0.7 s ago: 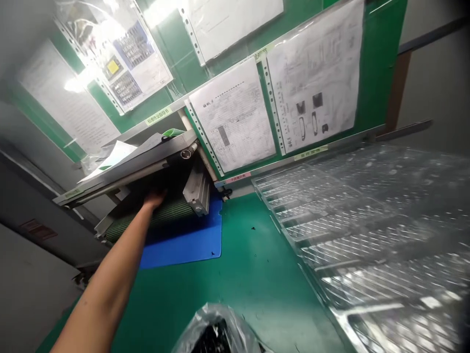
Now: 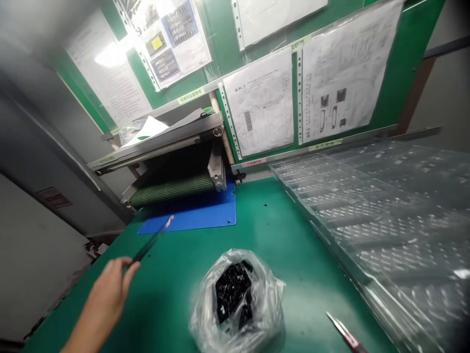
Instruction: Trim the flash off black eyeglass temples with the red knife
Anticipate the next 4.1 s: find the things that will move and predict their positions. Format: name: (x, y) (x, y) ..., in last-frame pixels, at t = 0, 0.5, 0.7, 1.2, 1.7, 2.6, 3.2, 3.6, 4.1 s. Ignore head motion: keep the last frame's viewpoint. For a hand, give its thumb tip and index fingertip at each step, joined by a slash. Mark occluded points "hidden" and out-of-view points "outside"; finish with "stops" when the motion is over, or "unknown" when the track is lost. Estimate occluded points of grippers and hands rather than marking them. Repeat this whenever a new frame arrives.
red utility knife: (348, 336) (348, 336) (358, 328) outside outside outside outside outside outside
black plastic looped temple piece: (149, 244) (167, 279) (114, 299) outside outside outside outside outside outside
left hand: (142, 261)/(136, 264) (156, 304)/(142, 307) (139, 314)/(143, 316) outside outside outside outside outside outside

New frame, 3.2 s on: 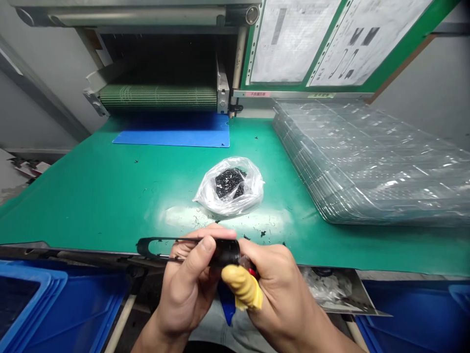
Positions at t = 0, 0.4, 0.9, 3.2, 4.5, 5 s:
red utility knife: (252, 272) (271, 250) (242, 266) (235, 262) hidden (290, 215)
black plastic looped temple piece: (189, 251) (197, 223) (218, 267) (179, 294) (277, 186) (277, 186)
left hand: (221, 236)/(226, 236) (217, 229)/(223, 234) (208, 233)/(191, 276) (223, 300)/(217, 275) (155, 69)/(152, 71) (197, 218)/(211, 214)
right hand: (211, 269)/(241, 288) (228, 250)/(238, 242) (247, 273)/(252, 297) (257, 285)/(240, 288) unknown

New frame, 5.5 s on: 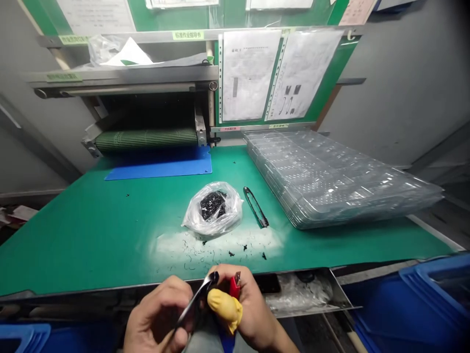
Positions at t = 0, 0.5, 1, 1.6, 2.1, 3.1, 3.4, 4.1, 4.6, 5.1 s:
red utility knife: (234, 292) (226, 325) (232, 320) (238, 267) (228, 306) (255, 240) (253, 236) (230, 267) (237, 279) (239, 275)
black plastic looped temple piece: (193, 306) (185, 352) (180, 349) (207, 224) (211, 234) (193, 265) (217, 199) (204, 275) (213, 290) (214, 279)
left hand: (191, 333)/(195, 313) (181, 352)/outside (200, 337)/(199, 342) (202, 212)/(202, 209) (210, 214)/(206, 215) (237, 248)/(236, 244) (229, 208)/(221, 212) (221, 243)/(222, 274) (234, 256)/(226, 301) (231, 252)/(226, 291)
right hand: (196, 307)/(211, 299) (196, 347)/(193, 344) (202, 336)/(202, 334) (230, 234)/(229, 242) (222, 257)/(217, 265) (230, 234)/(238, 243) (246, 203)/(250, 214) (237, 267)/(244, 283) (256, 276)/(245, 294) (264, 274)/(254, 288)

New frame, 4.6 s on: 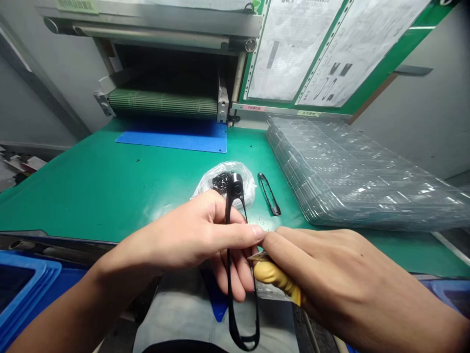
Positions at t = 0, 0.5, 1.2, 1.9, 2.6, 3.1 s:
red utility knife: (261, 257) (262, 254) (283, 212) (257, 236) (262, 235) (297, 239)
black plastic looped temple piece: (242, 263) (240, 252) (236, 261) (233, 242) (240, 240) (236, 238)
left hand: (268, 231)/(259, 277) (261, 228)/(256, 266) (251, 241)/(257, 276) (248, 239)/(253, 276) (257, 248)/(248, 288) (252, 246)/(253, 279)
right hand: (287, 257)/(269, 274) (295, 258)/(278, 269) (254, 211)/(276, 230) (280, 240)/(274, 259) (283, 241)/(275, 253) (273, 233)/(272, 239)

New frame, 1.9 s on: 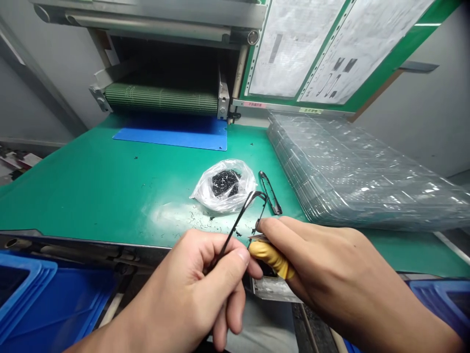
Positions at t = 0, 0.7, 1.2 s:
red utility knife: (260, 238) (265, 237) (303, 241)
left hand: (251, 242)/(256, 281) (260, 251)/(251, 294) (255, 249)/(256, 283)
right hand: (285, 243)/(278, 263) (288, 244)/(279, 256) (277, 235)/(275, 241)

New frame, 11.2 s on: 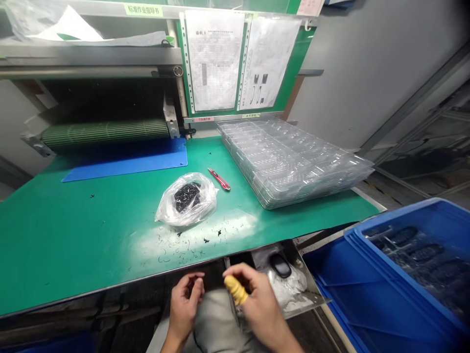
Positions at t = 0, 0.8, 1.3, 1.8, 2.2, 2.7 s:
metal drawer: (278, 281) (278, 281) (278, 281) (278, 281) (275, 287) (267, 270)
left hand: (202, 279)/(203, 278) (195, 314)/(198, 313) (199, 308)/(200, 308) (202, 306)/(204, 308) (204, 306)/(205, 310) (200, 302)/(202, 304)
right hand: (227, 277)/(224, 278) (249, 265)/(253, 263) (253, 274)/(259, 273) unknown

